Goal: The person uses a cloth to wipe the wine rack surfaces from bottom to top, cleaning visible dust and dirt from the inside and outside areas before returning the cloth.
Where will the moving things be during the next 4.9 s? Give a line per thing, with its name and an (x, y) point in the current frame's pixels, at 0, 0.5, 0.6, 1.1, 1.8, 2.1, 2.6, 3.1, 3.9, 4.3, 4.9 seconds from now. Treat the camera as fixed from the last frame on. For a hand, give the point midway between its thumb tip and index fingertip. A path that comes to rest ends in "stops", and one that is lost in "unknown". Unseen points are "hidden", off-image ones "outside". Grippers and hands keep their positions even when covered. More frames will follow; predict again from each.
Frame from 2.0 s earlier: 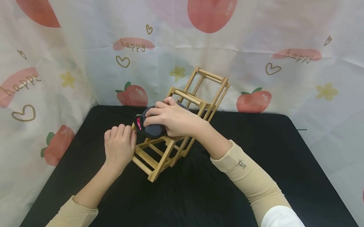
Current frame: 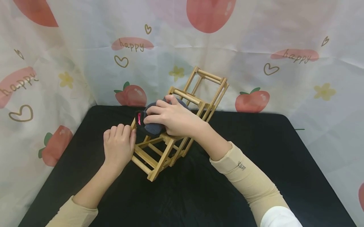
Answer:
dark blue and pink cloth: (158, 118) (169, 120) (169, 120) (157, 116) (164, 117) (178, 112) (194, 111) (207, 113) (221, 115) stops
left hand: (139, 130) (138, 131) (138, 131) (138, 131) (139, 131) (139, 131) (143, 135) (151, 142) (160, 126) (167, 132) (168, 135)
right hand: (159, 124) (168, 131) (168, 131) (157, 123) (164, 128) (177, 122) (198, 116) (212, 117) (224, 116) stops

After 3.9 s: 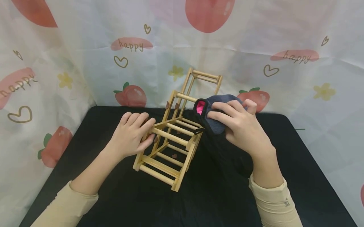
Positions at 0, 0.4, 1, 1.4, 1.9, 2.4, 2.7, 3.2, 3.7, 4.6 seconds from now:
wooden folding wine rack: (180, 127) (180, 127) (180, 128) (182, 127) (186, 127) (188, 126) (188, 126) stops
dark blue and pink cloth: (221, 116) (222, 116) (222, 117) (223, 116) (226, 115) (229, 113) (235, 112) (242, 112) (248, 111) (263, 109)
left hand: (160, 127) (167, 133) (168, 136) (175, 139) (188, 142) (203, 142) (210, 143) (221, 138) (221, 139) (179, 116)
right hand: (224, 117) (226, 117) (227, 117) (228, 117) (232, 116) (236, 114) (241, 113) (248, 113) (254, 111) (270, 109)

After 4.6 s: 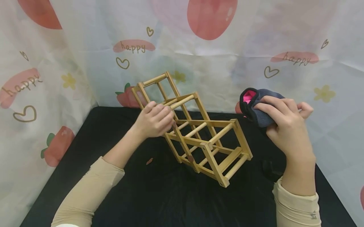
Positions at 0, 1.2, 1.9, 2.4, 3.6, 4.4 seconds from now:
wooden folding wine rack: (191, 127) (190, 127) (188, 116) stops
dark blue and pink cloth: (262, 109) (263, 110) (271, 108) (271, 111) (249, 139) (233, 139)
left hand: (180, 116) (171, 111) (181, 114) (185, 115) (189, 117) (189, 117)
right hand: (269, 110) (270, 111) (279, 110) (278, 112) (254, 142) (237, 135)

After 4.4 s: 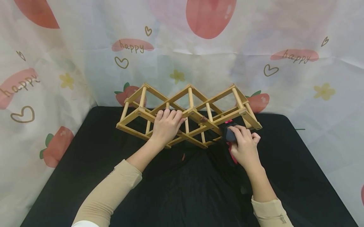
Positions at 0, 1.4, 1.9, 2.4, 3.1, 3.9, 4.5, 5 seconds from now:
dark blue and pink cloth: (234, 138) (233, 146) (229, 143) (227, 141) (223, 140) (228, 142) stops
right hand: (237, 134) (236, 142) (231, 137) (229, 136) (225, 134) (230, 137) stops

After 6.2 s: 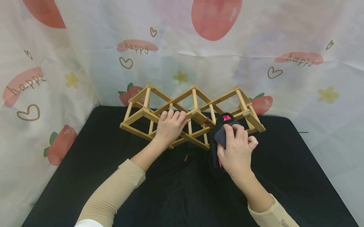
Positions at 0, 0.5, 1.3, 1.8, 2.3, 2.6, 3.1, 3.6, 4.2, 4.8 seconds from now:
dark blue and pink cloth: (225, 136) (213, 130) (210, 127) (211, 127) (215, 131) (217, 133) (216, 131) (209, 124) (217, 133) (216, 131)
right hand: (228, 133) (217, 126) (210, 118) (212, 120) (219, 126) (221, 128) (216, 124) (207, 118) (218, 128) (215, 123)

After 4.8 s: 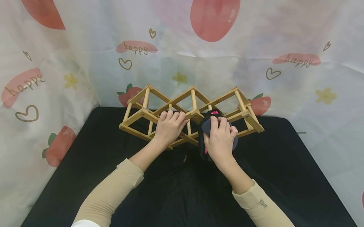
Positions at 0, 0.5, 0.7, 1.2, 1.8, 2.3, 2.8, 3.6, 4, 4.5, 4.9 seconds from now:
dark blue and pink cloth: (215, 131) (213, 128) (210, 127) (212, 129) (220, 137) (221, 140) (221, 140) (202, 148) (191, 144) (187, 140) (188, 140)
left hand: (191, 118) (191, 118) (191, 118) (191, 118) (191, 119) (190, 119) (184, 118) (147, 113) (145, 115) stops
right hand: (214, 124) (211, 121) (207, 120) (209, 122) (221, 132) (222, 135) (222, 136) (206, 143) (194, 139) (186, 134) (185, 134)

